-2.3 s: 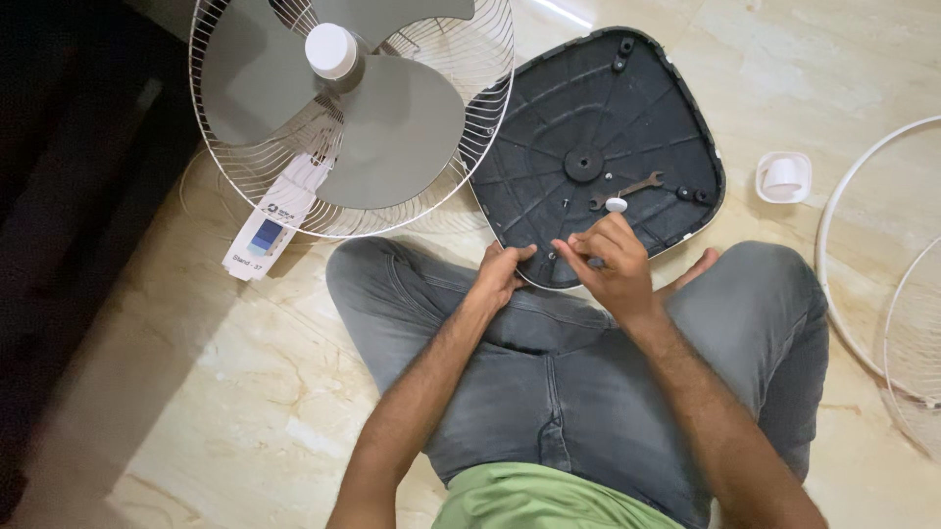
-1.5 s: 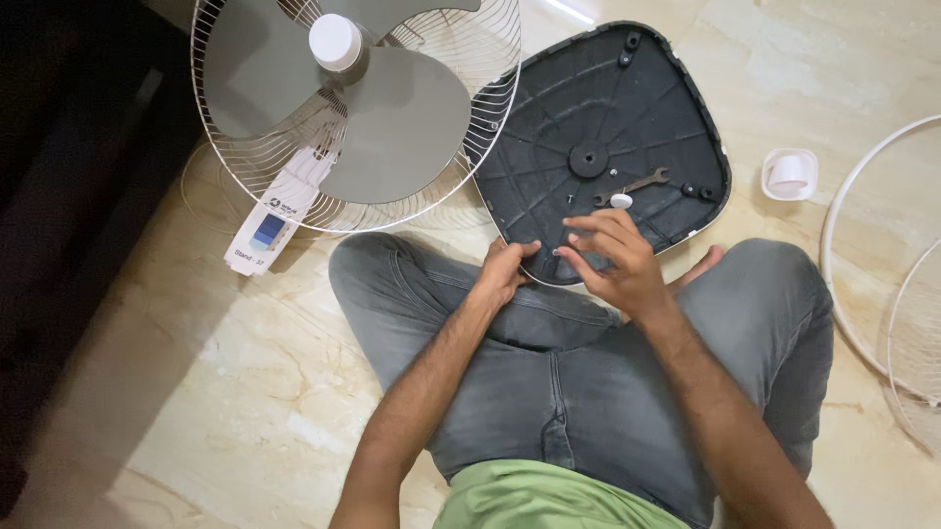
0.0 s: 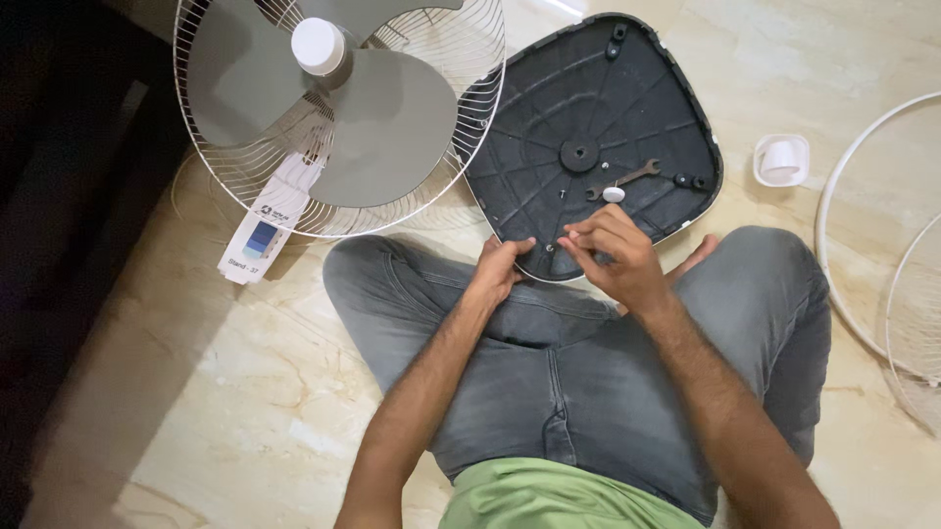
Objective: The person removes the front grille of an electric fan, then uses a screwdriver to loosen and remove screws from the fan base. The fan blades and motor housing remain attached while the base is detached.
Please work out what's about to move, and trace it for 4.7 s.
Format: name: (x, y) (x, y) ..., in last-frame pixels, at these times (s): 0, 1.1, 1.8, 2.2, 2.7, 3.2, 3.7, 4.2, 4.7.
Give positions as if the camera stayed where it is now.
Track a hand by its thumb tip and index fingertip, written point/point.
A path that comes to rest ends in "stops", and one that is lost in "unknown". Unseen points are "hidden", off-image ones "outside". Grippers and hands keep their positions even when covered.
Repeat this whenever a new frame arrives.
small screwdriver: (584, 253) (606, 219) (651, 211) (635, 211) (636, 218) (597, 187) (602, 185) (605, 221) (594, 226)
small silver screw: (606, 166) (606, 166) (606, 166) (606, 166) (606, 166) (606, 166) (566, 179) (568, 221) (558, 230)
left hand: (531, 241)/(526, 229) (503, 214)/(507, 208) (455, 216)/(421, 200) (518, 244)/(514, 240) (509, 228)/(500, 220) (520, 229)/(514, 226) (520, 230)/(512, 227) (530, 241)/(527, 235) (530, 239)/(534, 236)
right hand: (561, 246)/(576, 245) (629, 204)/(638, 212) (679, 191)/(688, 198) (661, 190)/(670, 195) (665, 186)/(663, 180) (578, 184)/(585, 179) (583, 184)/(583, 177) (579, 230)/(575, 222) (566, 236)/(562, 222)

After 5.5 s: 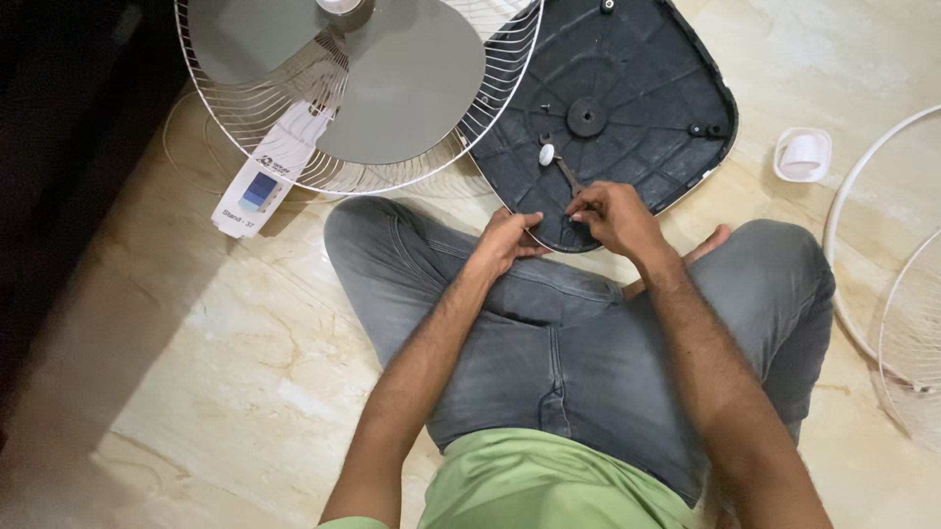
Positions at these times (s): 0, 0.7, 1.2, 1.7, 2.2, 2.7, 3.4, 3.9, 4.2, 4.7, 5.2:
small screwdriver: (595, 212) hidden hidden (630, 188) (599, 197) (592, 200) (593, 198) (601, 211) (606, 222) (600, 227) (597, 208)
right hand: (575, 219)/(569, 210) (571, 226)/(572, 217) (563, 223)/(580, 218) (616, 200)/(625, 152) (601, 201)/(596, 181) (597, 202)/(587, 184) (595, 201)/(588, 183) (587, 204)/(583, 191) (597, 211)/(588, 201) (577, 227)/(581, 212) (587, 220)/(600, 216)

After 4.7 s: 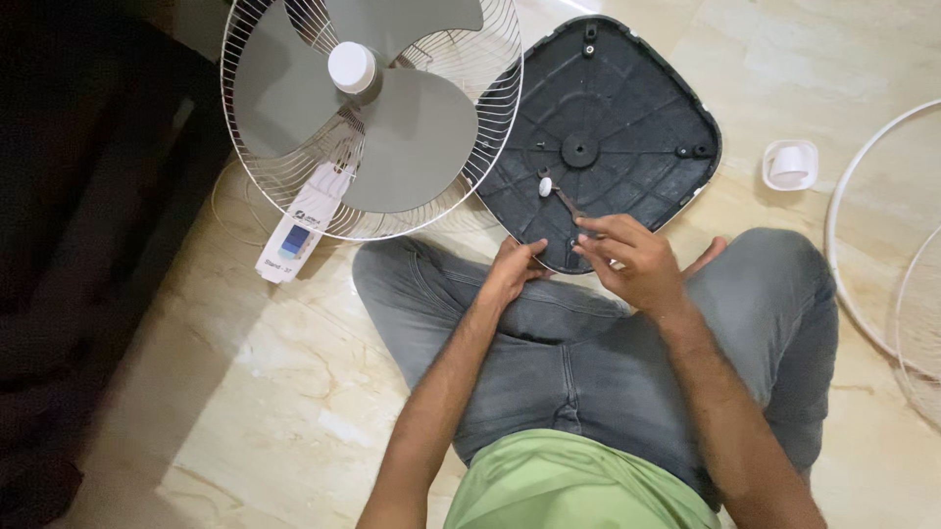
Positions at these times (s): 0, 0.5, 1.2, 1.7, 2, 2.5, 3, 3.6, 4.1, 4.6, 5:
small screwdriver: (601, 256) (597, 237) (598, 241) (590, 242) (587, 254) (591, 254) (597, 254) (595, 256) (589, 250) stops
right hand: (579, 256)/(582, 242) (588, 248)/(601, 245) (578, 245)/(594, 246) (595, 255)/(604, 249) (578, 261)/(594, 257) stops

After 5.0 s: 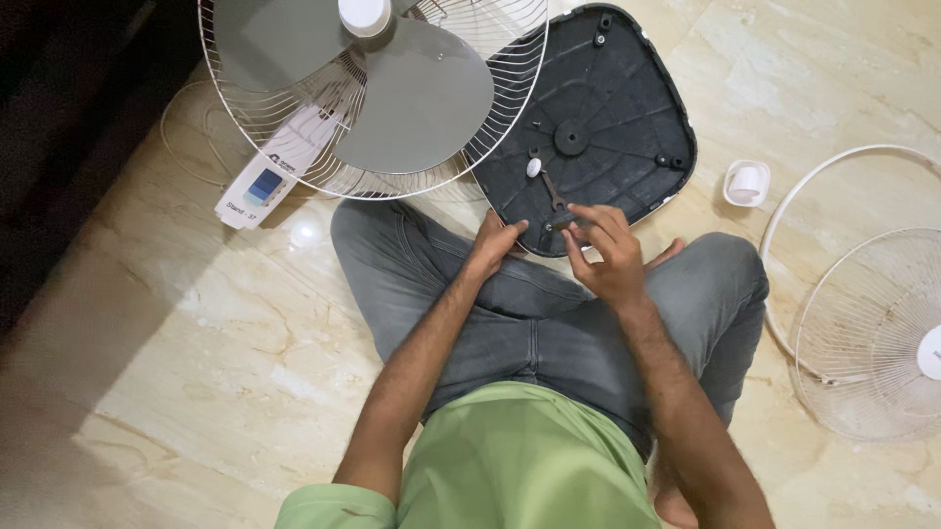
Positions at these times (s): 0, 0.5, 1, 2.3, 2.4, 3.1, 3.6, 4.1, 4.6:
small screwdriver: (569, 226) (577, 239) (575, 245) (584, 236) (582, 235) (581, 227) (580, 231) (580, 228) (581, 236)
right hand: (566, 235)/(575, 236) (565, 232)/(573, 228) (559, 236)/(569, 232) (567, 231)/(580, 228) (563, 230)/(573, 226) (566, 214)/(584, 219) (557, 225)/(569, 221) (559, 220)/(579, 221) (557, 230)/(566, 222)

